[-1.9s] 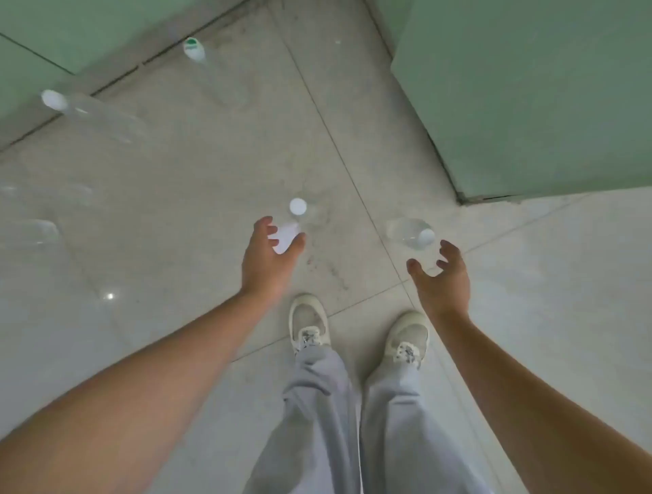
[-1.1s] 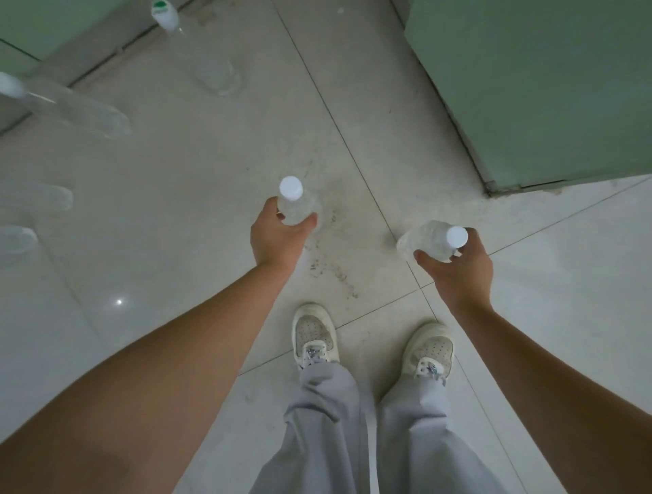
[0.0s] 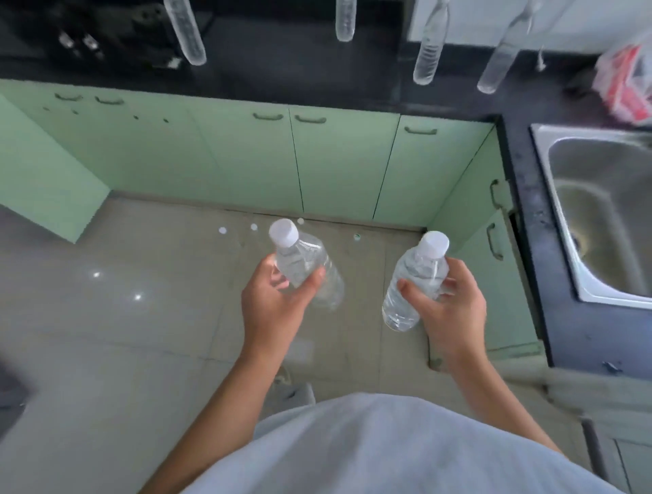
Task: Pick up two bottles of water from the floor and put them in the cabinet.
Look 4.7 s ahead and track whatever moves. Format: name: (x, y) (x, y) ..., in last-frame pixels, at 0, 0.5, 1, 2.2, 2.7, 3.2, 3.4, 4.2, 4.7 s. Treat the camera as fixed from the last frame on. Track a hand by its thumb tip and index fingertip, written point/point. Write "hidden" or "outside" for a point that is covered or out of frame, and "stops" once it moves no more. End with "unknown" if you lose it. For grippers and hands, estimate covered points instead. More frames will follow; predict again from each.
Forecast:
clear water bottle with white cap: (309, 268) (87, 263) outside outside outside outside outside outside outside
clear water bottle with white cap: (416, 282) (221, 252) (122, 225) outside outside outside outside outside outside
left hand: (325, 274)/(297, 279) (116, 264)/(84, 266) (12, 241)/outside outside outside outside outside outside outside
right hand: (400, 285)/(422, 274) (207, 263)/(229, 244) (109, 236)/(128, 210) outside outside outside outside outside outside

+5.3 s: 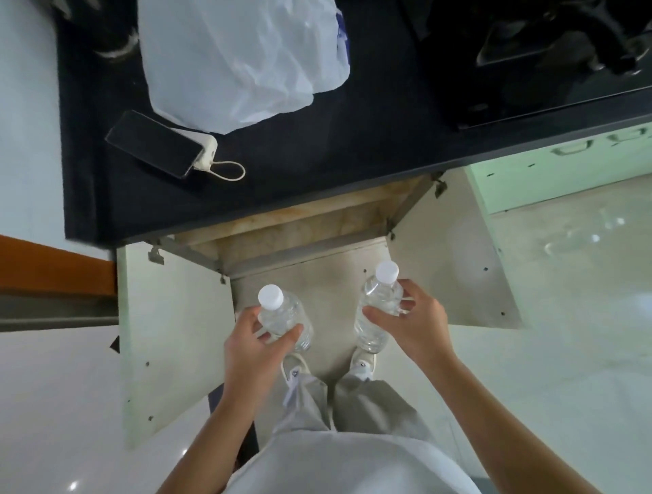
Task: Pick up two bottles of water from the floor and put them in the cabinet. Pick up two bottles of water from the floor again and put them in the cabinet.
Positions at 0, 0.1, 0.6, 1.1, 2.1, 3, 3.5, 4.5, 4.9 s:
clear water bottle with white cap: (285, 319) (315, 302) (342, 260) (333, 245) (331, 241) (332, 237) (334, 224) (340, 222) (340, 222)
clear water bottle with white cap: (378, 307) (390, 295) (368, 261) (356, 240) (344, 242) (344, 236) (346, 223) (351, 219) (351, 219)
left hand: (301, 331)/(276, 312) (315, 322)/(291, 305) (337, 285)/(323, 275) (331, 245)/(325, 235) (334, 226)/(330, 227) (341, 249)/(336, 234) (340, 234)/(336, 221) (335, 247)/(327, 241) (315, 277)/(302, 275)
right hand: (366, 312)/(385, 290) (371, 306)/(390, 287) (360, 277)/(371, 265) (353, 235)/(359, 227) (342, 228)/(349, 234) (349, 246)/(352, 233) (350, 229)/(350, 223) (349, 244)/(356, 233) (369, 282)/(374, 268)

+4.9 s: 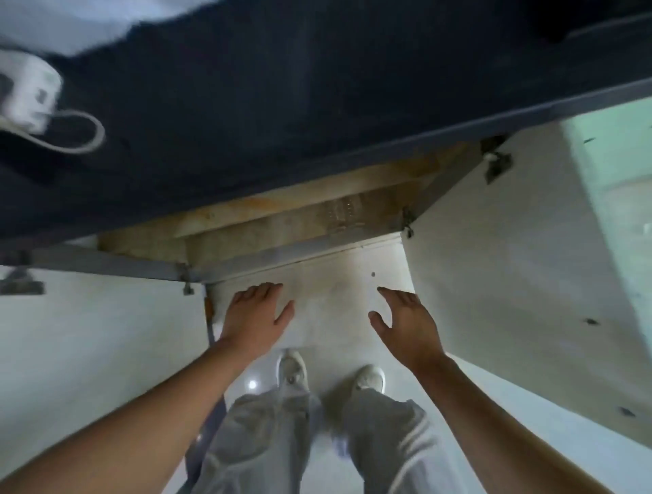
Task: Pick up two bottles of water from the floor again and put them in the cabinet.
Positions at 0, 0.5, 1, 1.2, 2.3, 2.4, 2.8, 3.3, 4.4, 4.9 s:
left hand: (290, 306)/(275, 297) outside/(229, 353) unknown
right hand: (375, 313)/(383, 290) (503, 455)/(511, 315) unknown

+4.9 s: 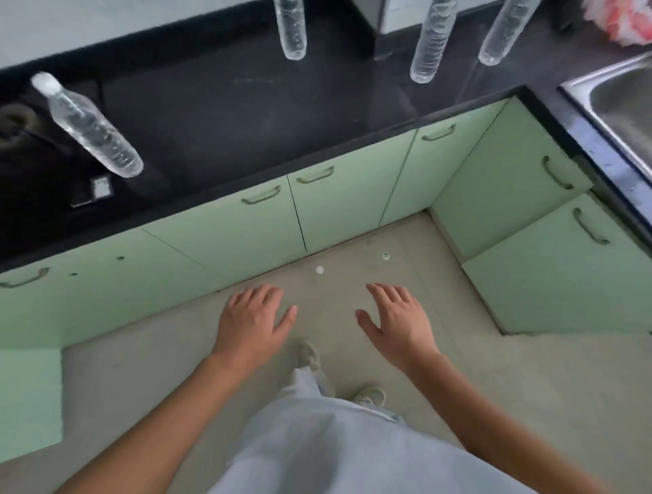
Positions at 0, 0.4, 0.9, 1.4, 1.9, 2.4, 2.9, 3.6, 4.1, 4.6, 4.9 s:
clear water bottle with white cap: (319, 277) (319, 277) (319, 277) (319, 277) (319, 273) (326, 280) (344, 232) (301, 286) outside outside outside
clear water bottle with green and white cap: (380, 265) (380, 265) (380, 265) (380, 265) (382, 261) (381, 269) (410, 227) (406, 224) (277, 433) outside outside
left hand: (291, 308)/(275, 305) (319, 282)/(304, 285) (321, 281)/(310, 277) (330, 284)/(320, 285) (328, 272)/(314, 274) (335, 280)/(324, 281) (356, 239)/(335, 235) (327, 285)/(297, 279) outside outside outside
right hand: (360, 309)/(371, 288) (371, 271)/(380, 256) (384, 258)/(391, 254) (376, 267)/(387, 266) (372, 264)/(384, 260) (372, 273)/(382, 268) (397, 238)/(410, 228) (406, 248)/(400, 216) (300, 473)/(253, 421) outside outside

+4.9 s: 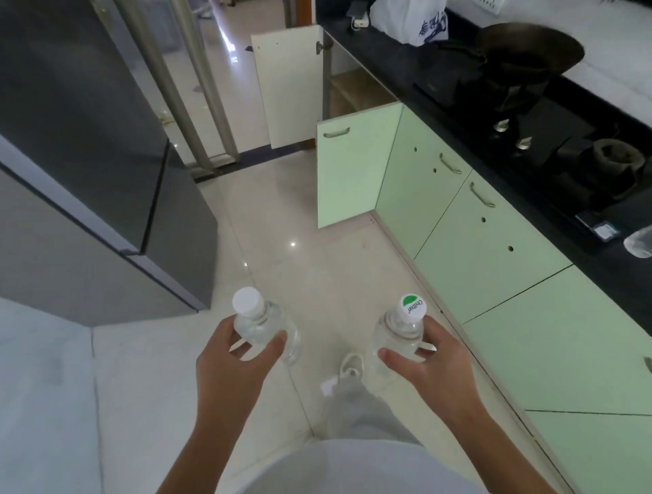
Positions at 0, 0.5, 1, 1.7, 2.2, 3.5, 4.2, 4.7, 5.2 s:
clear water bottle with white cap: (266, 326) (193, 170) (124, 95) outside outside outside (320, 54) (335, 108) (339, 116)
clear water bottle with green and white cap: (397, 333) (287, 178) (209, 106) (245, 36) (297, 28) (323, 26) (329, 84) (345, 132) (351, 140)
left hand: (281, 339)/(260, 316) (218, 213)/(195, 211) (162, 146)/(147, 148) (209, 42)/(199, 46) (270, 42)/(268, 35) (300, 37)/(303, 34) (318, 97)/(322, 95) (342, 138)/(346, 135) (349, 141)/(352, 140)
right hand: (380, 359)/(395, 328) (284, 209)/(292, 186) (217, 135)/(224, 119) (242, 64)/(256, 58) (293, 62)/(308, 52) (316, 51)/(331, 58) (325, 102)/(337, 110) (344, 144)/(353, 148) (354, 150)/(357, 153)

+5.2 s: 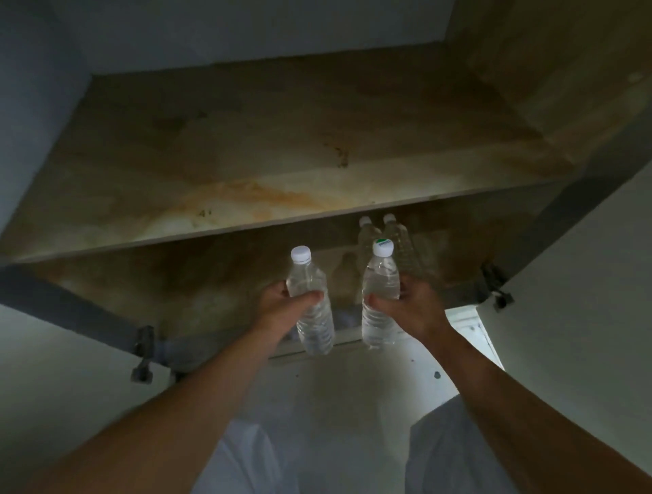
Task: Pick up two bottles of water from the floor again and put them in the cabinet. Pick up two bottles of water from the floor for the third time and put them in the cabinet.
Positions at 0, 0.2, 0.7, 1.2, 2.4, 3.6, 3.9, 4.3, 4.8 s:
clear water bottle with white cap: (310, 300) (301, 291) (298, 281) (299, 274) (342, 248) (342, 248) (342, 248) hidden hidden
clear water bottle with green and white cap: (380, 294) (353, 284) (337, 294) (334, 285) (363, 259) (363, 259) (363, 259) hidden hidden
left hand: (322, 298)/(312, 290) (316, 280)/(305, 282) (315, 295)/(304, 287) (326, 312)/(315, 288) (332, 299)/(322, 293) unknown
right hand: (366, 297)/(378, 292) (343, 281)/(351, 280) (333, 284)/(350, 289) (336, 329)/(349, 293) (357, 295)/(364, 280) unknown

